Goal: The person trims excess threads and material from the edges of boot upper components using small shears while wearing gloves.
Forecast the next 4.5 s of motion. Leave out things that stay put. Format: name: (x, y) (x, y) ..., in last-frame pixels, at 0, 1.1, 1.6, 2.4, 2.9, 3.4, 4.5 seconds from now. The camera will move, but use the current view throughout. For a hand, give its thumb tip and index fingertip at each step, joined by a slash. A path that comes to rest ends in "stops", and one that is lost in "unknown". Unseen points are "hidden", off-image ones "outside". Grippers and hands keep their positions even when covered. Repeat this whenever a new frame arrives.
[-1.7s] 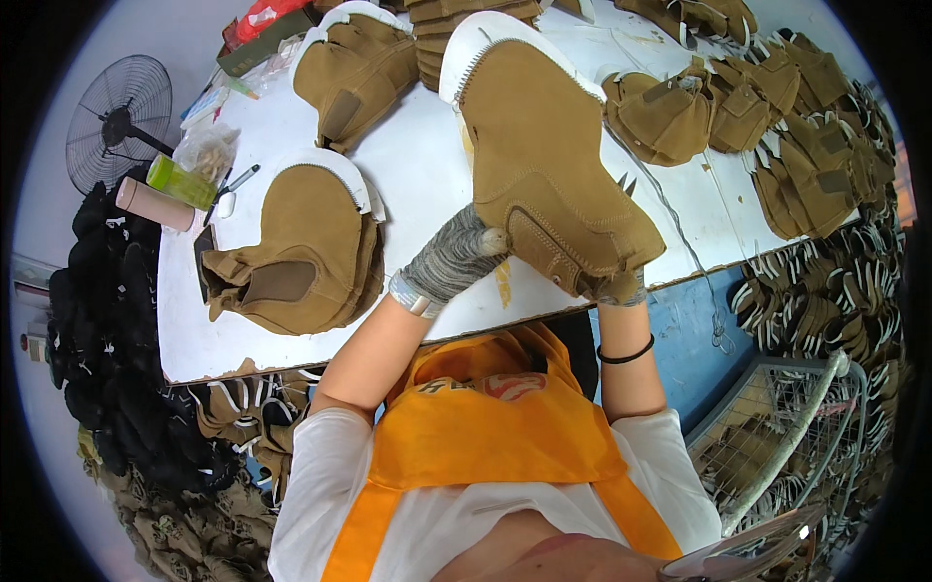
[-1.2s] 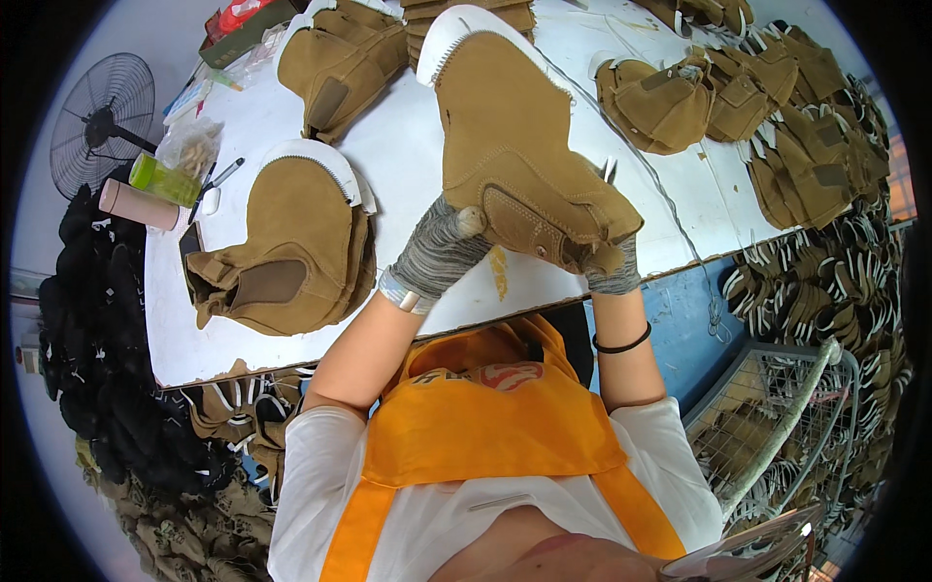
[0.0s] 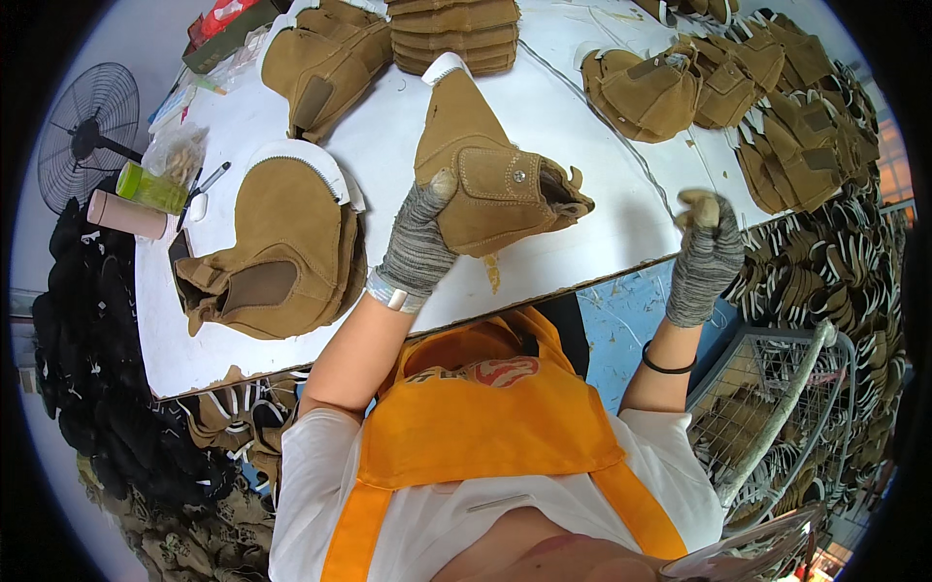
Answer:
brown suede boot upper: (488, 172) (497, 165) (483, 159) (474, 165) (482, 169) (487, 168) (505, 141)
small thread shears: hidden (650, 196) (609, 227) (556, 221) hidden hidden (649, 240)
left hand: (444, 175)/(480, 153) (474, 195)/(486, 160) (455, 194)/(469, 153) (411, 162)/(459, 146) (414, 164)/(464, 148) (420, 160)/(476, 147) (482, 181)/(504, 146)
right hand: (690, 199)/(689, 194) (621, 185)/(618, 204) (591, 230)/(573, 253) (532, 234)/(516, 227) (533, 235)/(512, 234) (567, 212)/(556, 197) (603, 222)/(630, 174)

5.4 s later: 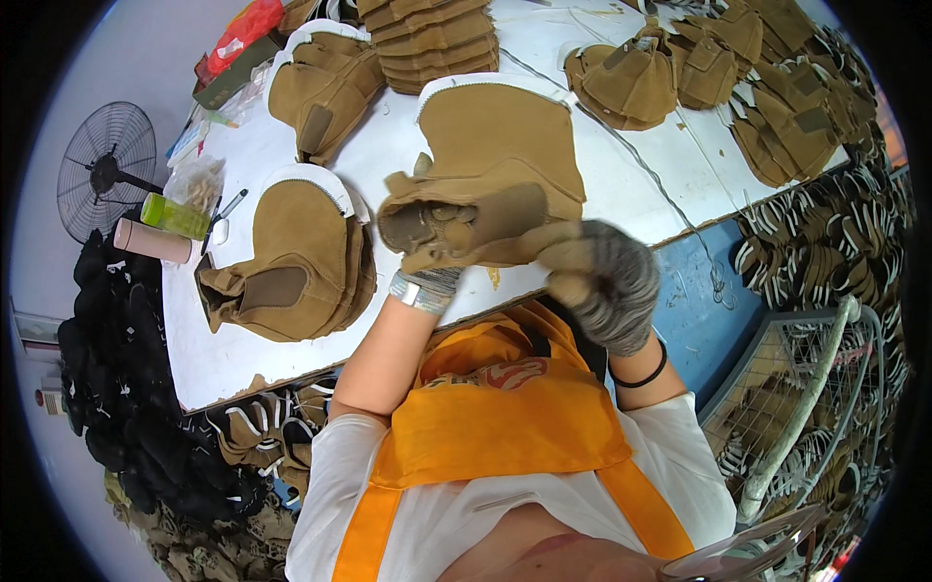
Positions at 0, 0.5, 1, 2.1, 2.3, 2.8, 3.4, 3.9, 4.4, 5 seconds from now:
brown suede boot upper: (488, 175) (481, 174) (494, 170) (507, 192) (507, 188) (506, 195) (341, 230) (293, 227) (304, 238) (285, 251)
stack of brown boot uppers: (294, 259) (294, 259) (294, 259) (294, 259) (294, 259) (294, 259) (319, 277) (340, 291) (343, 287) (311, 280)
left hand: (409, 173)/(454, 149) (419, 170)/(460, 145) (416, 174)/(446, 156) (435, 169)/(472, 158) (438, 166)/(472, 154) (435, 174)/(469, 163) (169, 296)/(169, 241) (245, 271)/(230, 237) (242, 272)/(241, 256) (246, 280)/(203, 260)
right hand: (550, 274)/(543, 254) (574, 206)/(580, 191) (591, 190)/(579, 187) (689, 200)/(693, 188) (708, 227)/(720, 215) (681, 208)/(673, 201) (348, 290)/(338, 232) (301, 230)/(316, 222) (319, 231)/(346, 223) (320, 214)/(336, 200)

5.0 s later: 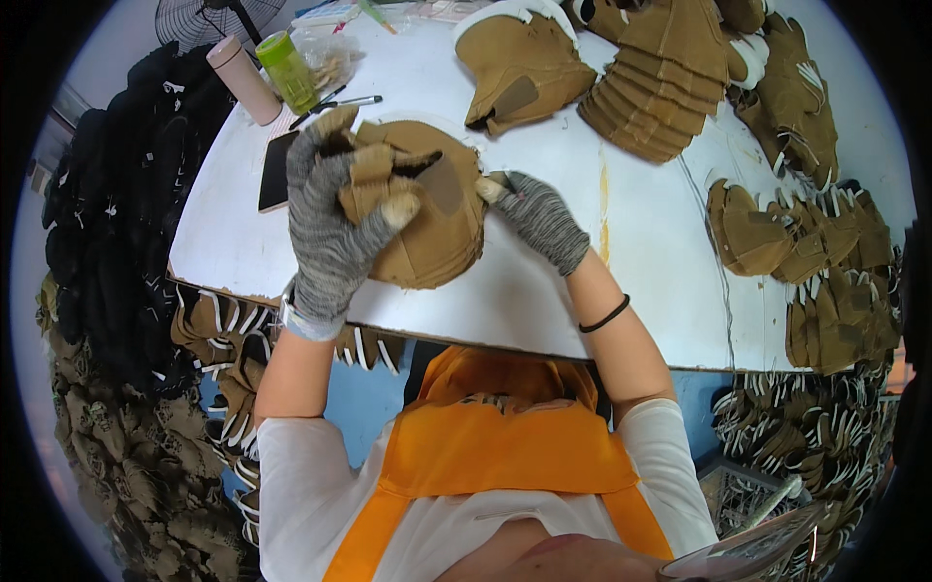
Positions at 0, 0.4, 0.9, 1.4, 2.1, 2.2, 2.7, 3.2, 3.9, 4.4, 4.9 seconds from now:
brown suede boot upper: (520, 65) (519, 57) (540, 38) (662, 231) (650, 249) (647, 247) (635, 243) (649, 252) (642, 242) (611, 200) (629, 251)
small thread shears: hidden hidden hidden (760, 308) (725, 331) (721, 322) (725, 306) (724, 331) hidden hidden hidden
left hand: (419, 207)/(379, 147) (423, 227)/(378, 173) (419, 222)/(372, 170) (640, 303)/(630, 241) (675, 284)/(666, 253) (672, 287)/(663, 254) (661, 281)/(652, 249) (643, 232)/(652, 238) (634, 232)/(646, 223) (585, 186)/(620, 188) (622, 230)/(633, 226)
right hand: (487, 183)/(495, 177) (499, 119)/(501, 91) (631, 54)/(620, 55) (754, 288)/(742, 269) (715, 301)/(729, 290) (703, 294)/(722, 282) (702, 284)/(724, 271) (705, 302)/(718, 294) (721, 303)/(693, 308) (692, 305)/(677, 321) (731, 322)/(721, 289)

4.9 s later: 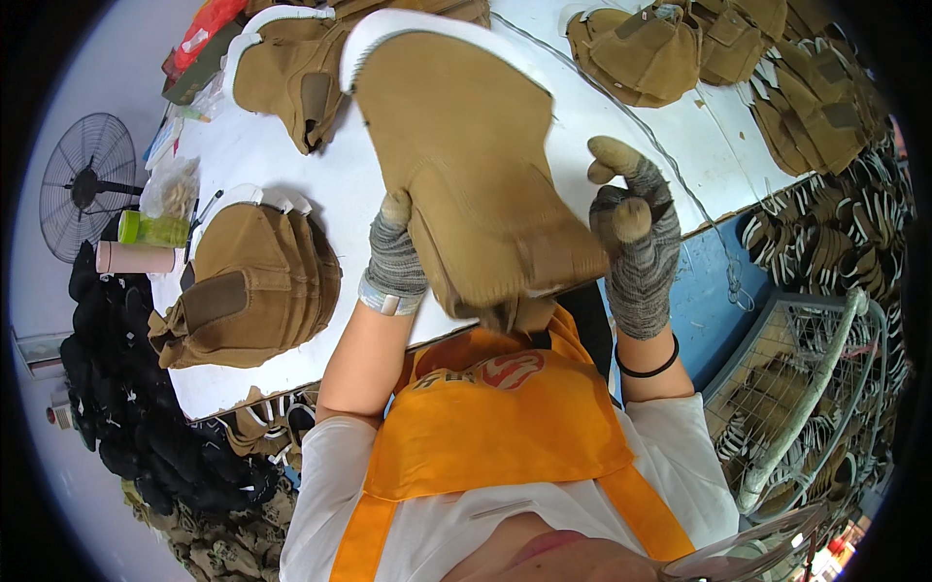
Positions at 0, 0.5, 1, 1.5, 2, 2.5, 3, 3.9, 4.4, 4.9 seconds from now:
brown suede boot upper: (473, 175) (460, 170) (437, 169) (463, 166) (435, 187) (448, 173) (435, 162) (542, 148) (530, 154) (485, 273)
small thread shears: hidden hidden hidden (653, 232) (603, 207) (619, 196) (611, 189) (627, 165) (632, 156) (597, 196)
left hand: (388, 191)/(452, 150) (376, 200)/(440, 151) (357, 197)/(426, 150) (385, 185)/(437, 140) (368, 182)/(459, 150) (365, 155)/(442, 127) (380, 133)/(437, 107) (470, 214)/(495, 160) (437, 251)/(442, 187) (386, 234)/(400, 218)
right hand: (614, 203)/(595, 154) (538, 348)/(537, 284) (547, 330)/(551, 307) (601, 242)/(583, 190) (547, 213)/(554, 164) (552, 189)/(543, 156) (549, 184)/(533, 160) (588, 188)/(569, 161) (621, 169)/(584, 149) (569, 195)/(562, 169)

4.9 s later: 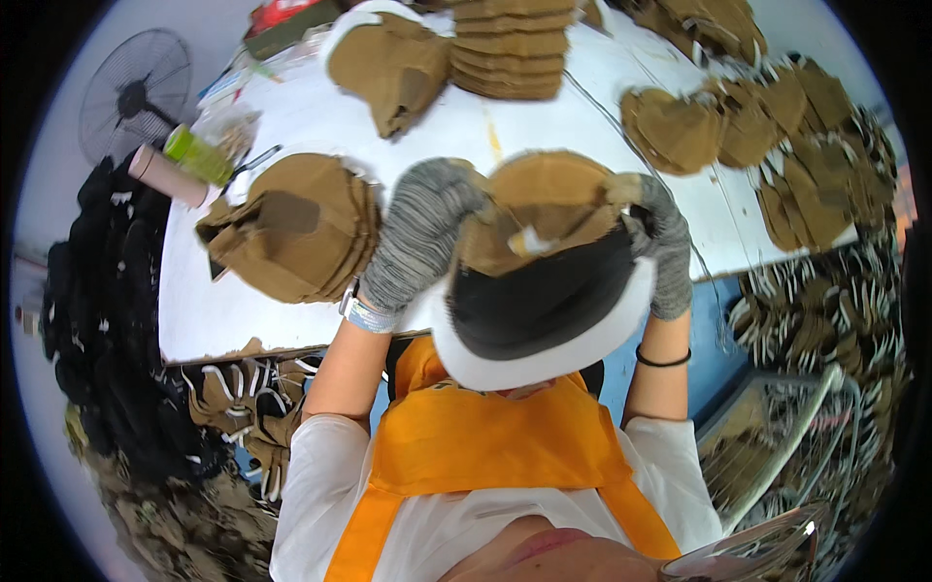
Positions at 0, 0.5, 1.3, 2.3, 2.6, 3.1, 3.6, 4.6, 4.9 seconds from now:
brown suede boot upper: (542, 262) (256, 228) (271, 217) (287, 211) (282, 213) (284, 216) (286, 208) stops
brown suede boot upper: (389, 65) (389, 65) (389, 65) (388, 62) (392, 62) (353, 66) (531, 83) (555, 165) (541, 169)
left hand: (465, 211)/(482, 201) (157, 296)/(171, 244) (202, 235)/(199, 216) (205, 213)/(224, 191) (200, 214)/(222, 196) (209, 216)/(226, 199) (187, 282)/(173, 239) (511, 188)/(540, 166) (530, 196)/(542, 169)
right hand: (617, 217)/(617, 196) (360, 171)/(360, 170) (346, 162)/(366, 173) (374, 134)/(380, 111) (411, 107)/(405, 80) (400, 40)/(407, 35) (632, 115)/(620, 91) (627, 210)/(626, 193) (626, 195)/(631, 171)

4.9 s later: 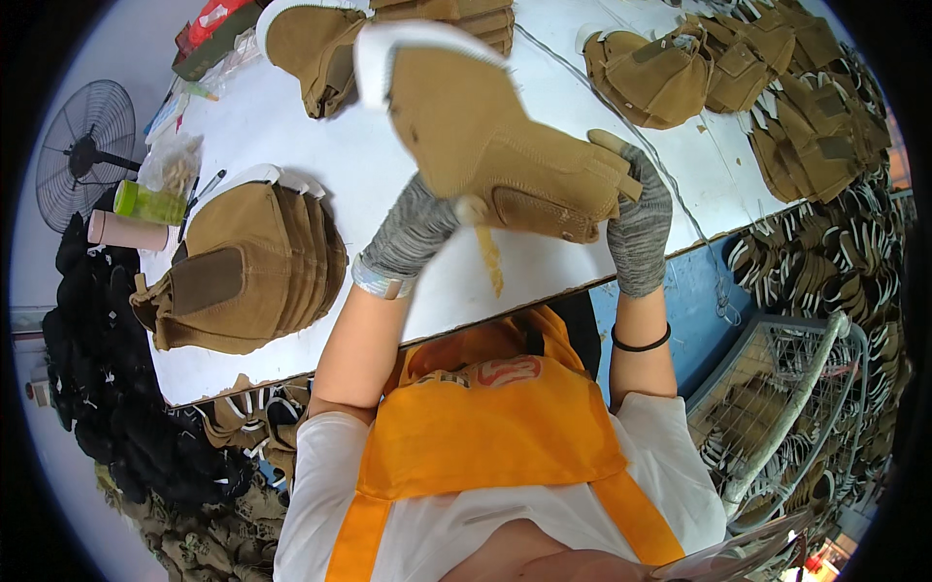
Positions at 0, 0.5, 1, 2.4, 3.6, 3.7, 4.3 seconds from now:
brown suede boot upper: (495, 145) (439, 142) (442, 146) (431, 147) (451, 146) (452, 145) (459, 146)
small thread shears: hidden hidden (604, 183) hidden (589, 184) (586, 181) (647, 138)
left hand: (473, 198)/(490, 153) (497, 188)/(477, 155) (508, 204)/(491, 173) (508, 203)/(494, 163) (483, 181)/(465, 137) (486, 182)/(466, 137) (487, 187)/(473, 143)
right hand: (596, 169)/(599, 138) (624, 179)/(631, 157) (575, 175)/(581, 162) (521, 193)/(520, 154) (552, 173)/(548, 150) (549, 170)/(548, 145) (600, 107)/(615, 107)

